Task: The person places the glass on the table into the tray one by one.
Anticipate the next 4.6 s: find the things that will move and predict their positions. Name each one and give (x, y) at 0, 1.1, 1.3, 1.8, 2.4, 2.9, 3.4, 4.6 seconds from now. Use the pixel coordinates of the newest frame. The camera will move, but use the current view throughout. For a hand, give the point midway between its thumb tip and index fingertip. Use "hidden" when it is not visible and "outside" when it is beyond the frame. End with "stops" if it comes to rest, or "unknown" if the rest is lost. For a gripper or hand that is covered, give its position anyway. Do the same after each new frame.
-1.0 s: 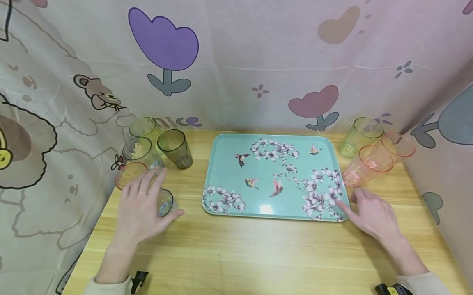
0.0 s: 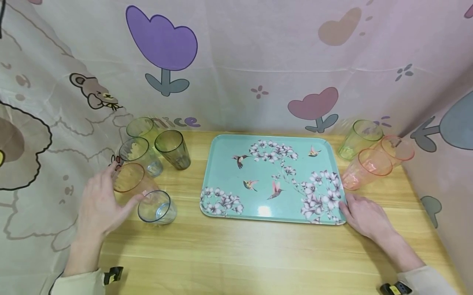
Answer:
tall translucent pink glass: (136, 183) (135, 182) (135, 182) (135, 181) (131, 182) (124, 183) (124, 180) (195, 181)
left hand: (121, 177) (124, 184) (126, 186) (126, 185) (120, 186) (112, 188) (111, 185) (184, 185)

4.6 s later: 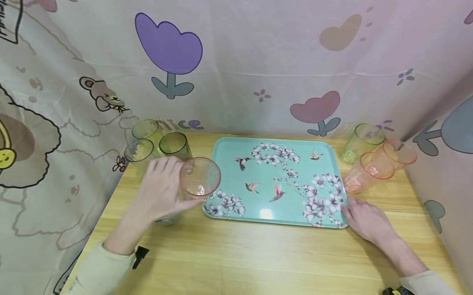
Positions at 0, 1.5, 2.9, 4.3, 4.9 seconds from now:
tall translucent pink glass: (198, 179) (263, 189) (288, 188) stops
left hand: (187, 185) (257, 193) (283, 191) (276, 188) (250, 183)

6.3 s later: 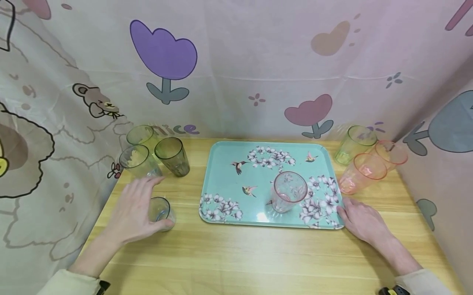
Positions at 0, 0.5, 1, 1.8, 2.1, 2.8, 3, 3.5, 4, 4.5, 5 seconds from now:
short translucent blue glass: (160, 213) (160, 213) (160, 213) (157, 214) (158, 215) (160, 213) (161, 212) (173, 209) (191, 205) (211, 200) (228, 198)
left hand: (162, 199) (145, 214) (148, 220) (151, 222) (151, 223) (153, 220) (155, 218) (164, 215) (182, 211) (204, 206) (223, 202)

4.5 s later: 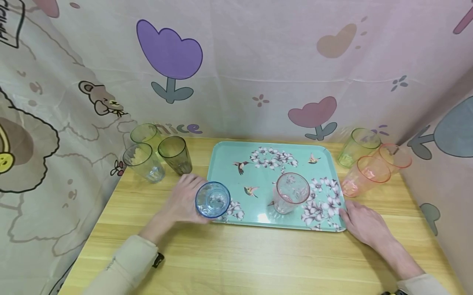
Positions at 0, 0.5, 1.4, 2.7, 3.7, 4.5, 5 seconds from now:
short translucent blue glass: (213, 200) (230, 198) (242, 195) (257, 195) stops
left hand: (206, 206) (225, 202) (238, 200) (251, 199) (251, 199) (231, 188) (200, 177)

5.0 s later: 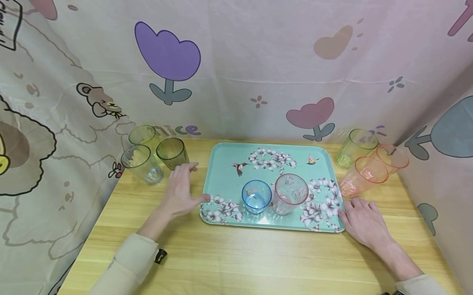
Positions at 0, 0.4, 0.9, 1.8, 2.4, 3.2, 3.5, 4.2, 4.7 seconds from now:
dark smoky gray glass: (173, 154) (173, 154) (173, 154) (173, 155) (175, 153) (182, 158) (187, 160) (192, 165) (201, 174)
left hand: (198, 178) (175, 173) (165, 170) (167, 161) (168, 158) (174, 165) (177, 168) (180, 175) (190, 183)

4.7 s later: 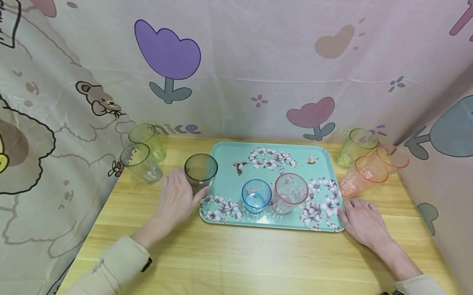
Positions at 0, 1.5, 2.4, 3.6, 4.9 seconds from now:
dark smoky gray glass: (201, 173) (223, 186) stops
left hand: (190, 182) (213, 195) (212, 194) (143, 173) (123, 172)

